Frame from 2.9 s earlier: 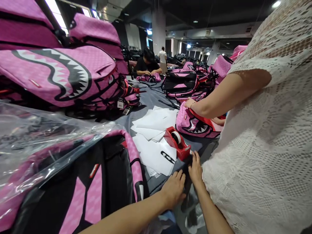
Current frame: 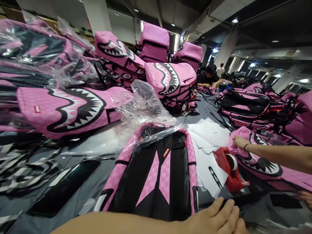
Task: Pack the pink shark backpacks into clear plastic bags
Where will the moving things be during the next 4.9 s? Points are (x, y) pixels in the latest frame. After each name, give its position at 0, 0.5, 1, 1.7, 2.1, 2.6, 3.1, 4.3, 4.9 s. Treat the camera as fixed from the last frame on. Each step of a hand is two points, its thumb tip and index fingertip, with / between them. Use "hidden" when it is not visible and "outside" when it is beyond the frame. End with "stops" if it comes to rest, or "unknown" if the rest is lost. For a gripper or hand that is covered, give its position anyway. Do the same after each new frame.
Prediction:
pink shark backpack: (154, 177) (154, 177) (156, 183) (158, 179) (158, 179) (159, 180) (160, 182) (159, 182) (152, 179)
green marker pen: hidden hidden hidden (202, 160) (197, 158) (196, 159) (195, 159) (197, 160) (194, 161)
left hand: outside/(237, 229) (197, 232)/(201, 217) (175, 168)/(180, 164) (175, 160)/(182, 158) (176, 160)/(181, 159) (178, 159)/(181, 158) (179, 159)/(182, 158) (178, 159)/(181, 159) (174, 159)/(180, 159)

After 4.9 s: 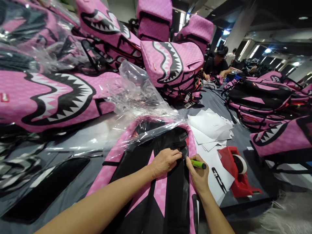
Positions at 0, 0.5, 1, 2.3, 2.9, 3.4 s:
pink shark backpack: (149, 179) (149, 176) (147, 187) (145, 195) (147, 185) (147, 185)
green marker pen: (196, 164) (207, 171) (211, 231) outside (251, 224) hidden
left hand: (174, 159)/(181, 160) (174, 162)/(184, 152) (179, 233)/(188, 177) outside outside (99, 165)/(105, 147)
right hand: (188, 158)/(190, 165) (197, 165)/(198, 162) (201, 224)/(192, 220) outside (251, 206)/(250, 213) (205, 166)/(205, 157)

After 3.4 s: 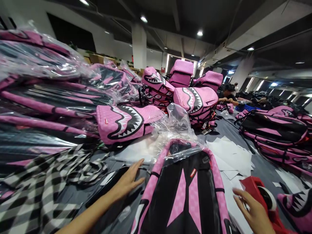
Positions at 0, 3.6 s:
right hand: (229, 191)/(228, 182) (231, 204)/(233, 199)

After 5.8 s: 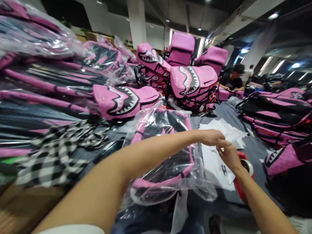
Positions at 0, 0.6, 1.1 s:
white paper sheet: (180, 209) (186, 201) (190, 209)
left hand: (224, 146)/(220, 149) (172, 216)/(173, 198) (188, 230)/(194, 229)
right hand: (216, 152)/(214, 150) (187, 208)/(195, 190) outside/(193, 213)

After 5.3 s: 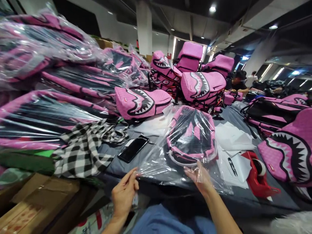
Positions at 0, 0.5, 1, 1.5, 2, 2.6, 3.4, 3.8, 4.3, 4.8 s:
clear plastic bag: (184, 150) (186, 155) (183, 160) (184, 154) (188, 159) (188, 153) (189, 146) (190, 145) stops
left hand: (136, 174)/(136, 171) (140, 171)/(127, 187) unknown
right hand: (198, 162)/(194, 165) (235, 191)/(238, 192) (239, 204)/(244, 216) (234, 194)/(232, 201) unknown

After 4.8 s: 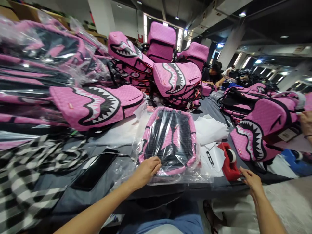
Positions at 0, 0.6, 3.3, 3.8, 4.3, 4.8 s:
left hand: (162, 164)/(159, 172) (163, 164)/(159, 173) (147, 162)/(144, 167) stops
right hand: (240, 167)/(240, 171) (245, 180)/(249, 191) (245, 176)/(247, 180) (236, 178)/(237, 184) (225, 175)/(227, 182) (154, 176)/(162, 176)

